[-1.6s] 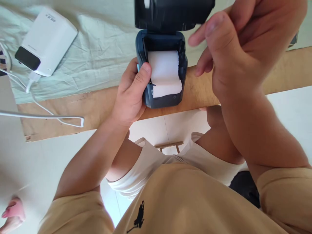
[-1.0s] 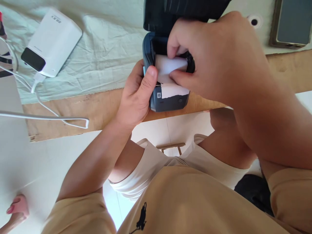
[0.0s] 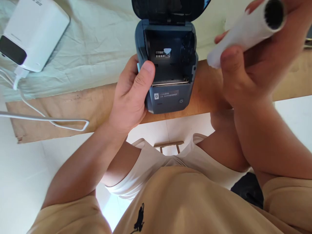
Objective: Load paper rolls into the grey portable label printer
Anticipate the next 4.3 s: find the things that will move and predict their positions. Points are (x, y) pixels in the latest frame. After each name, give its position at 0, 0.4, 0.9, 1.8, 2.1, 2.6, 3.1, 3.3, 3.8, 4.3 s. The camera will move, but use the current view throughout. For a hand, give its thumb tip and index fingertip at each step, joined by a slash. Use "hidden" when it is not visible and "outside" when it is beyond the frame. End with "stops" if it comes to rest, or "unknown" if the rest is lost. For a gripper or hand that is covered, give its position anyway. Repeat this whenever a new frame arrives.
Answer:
grey portable label printer: (167, 65) (167, 63) (167, 65) (167, 68) (168, 68) (168, 69) (166, 74) (167, 75) (169, 68) (176, 70)
thin paper roll with wide black core: (246, 34) (209, 51) (209, 55) stops
thicker paper roll with small core: (266, 14) (266, 14) (249, 24) (237, 47) (233, 47) (236, 42) (199, 52) (181, 56) (171, 74) (175, 98)
left hand: (132, 56)/(164, 59) (147, 56)/(162, 64) (136, 54)/(160, 61) (144, 54)/(163, 65) (140, 54)/(165, 63) (146, 52)/(164, 63) (140, 60)/(161, 66) (141, 55)/(160, 66) (169, 90)/(159, 60) (169, 94)/(167, 63)
right hand: (223, 58)/(229, 20) (200, 75)/(202, 38) (238, 50)/outside (218, 66)/(229, 36) (220, 70)/(225, 32) (217, 67)/(224, 30) unknown

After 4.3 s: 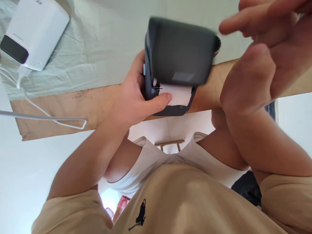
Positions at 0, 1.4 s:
left hand: (169, 91)/(166, 59) (134, 39)/(164, 51)
right hand: (240, 51)/(229, 21) (185, 94)/(194, 43)

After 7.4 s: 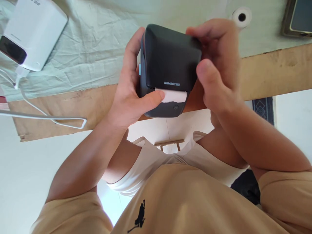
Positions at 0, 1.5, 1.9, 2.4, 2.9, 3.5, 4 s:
grey portable label printer: (169, 70) (164, 66) (163, 67) (163, 67) (164, 67) (169, 68) (170, 74)
thin paper roll with wide black core: (172, 96) (172, 96) (172, 96) (172, 96) (172, 96) (172, 96) (175, 77)
right hand: (199, 71)/(191, 41) (178, 88)/(174, 27) (177, 90)/(175, 29) (175, 92)/(172, 30) (172, 93)/(171, 31) (185, 88)/(194, 47) (191, 65)/(187, 61)

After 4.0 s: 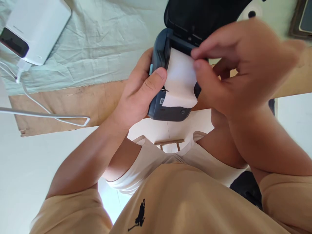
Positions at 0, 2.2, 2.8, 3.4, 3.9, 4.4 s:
thin paper roll with wide black core: (181, 75) hidden (262, 22) stops
thicker paper roll with small core: (251, 13) (234, 54) (219, 68) (220, 68) (238, 56) hidden
left hand: (174, 63)/(181, 64) (175, 62)/(184, 66) (173, 62)/(187, 63) (171, 61)/(187, 62) (196, 68)/(210, 40) (174, 71)/(182, 62)
right hand: (198, 63)/(194, 59) (208, 86)/(242, 16) (211, 83)/(208, 62) (208, 82)/(208, 55) (211, 78)/(236, 25) unknown

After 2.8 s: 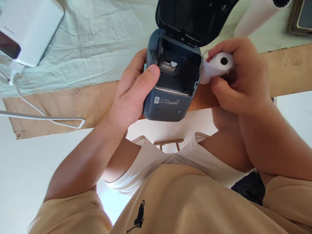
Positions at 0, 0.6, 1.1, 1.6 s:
thicker paper roll with small core: (216, 66) (217, 67) (235, 53) hidden
left hand: (165, 61)/(181, 62) (164, 59)/(181, 60) (187, 67)/(205, 37) (167, 71)/(177, 61)
right hand: (208, 82)/(205, 60) (206, 81)/(205, 53) (208, 77)/(232, 20) unknown

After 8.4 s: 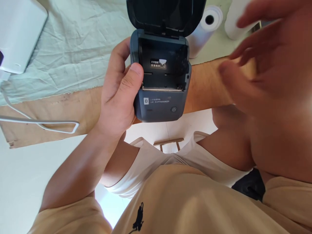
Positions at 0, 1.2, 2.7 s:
grey portable label printer: (160, 73) (163, 78) (158, 79)
thicker paper roll with small core: (203, 29) (210, 62) (166, 81)
left hand: (122, 35)/(134, 23) (152, 71)/(147, 45) (148, 77)/(144, 46)
right hand: (209, 72)/(219, 23) (205, 80)/(200, 45) (180, 89)/(180, 89)

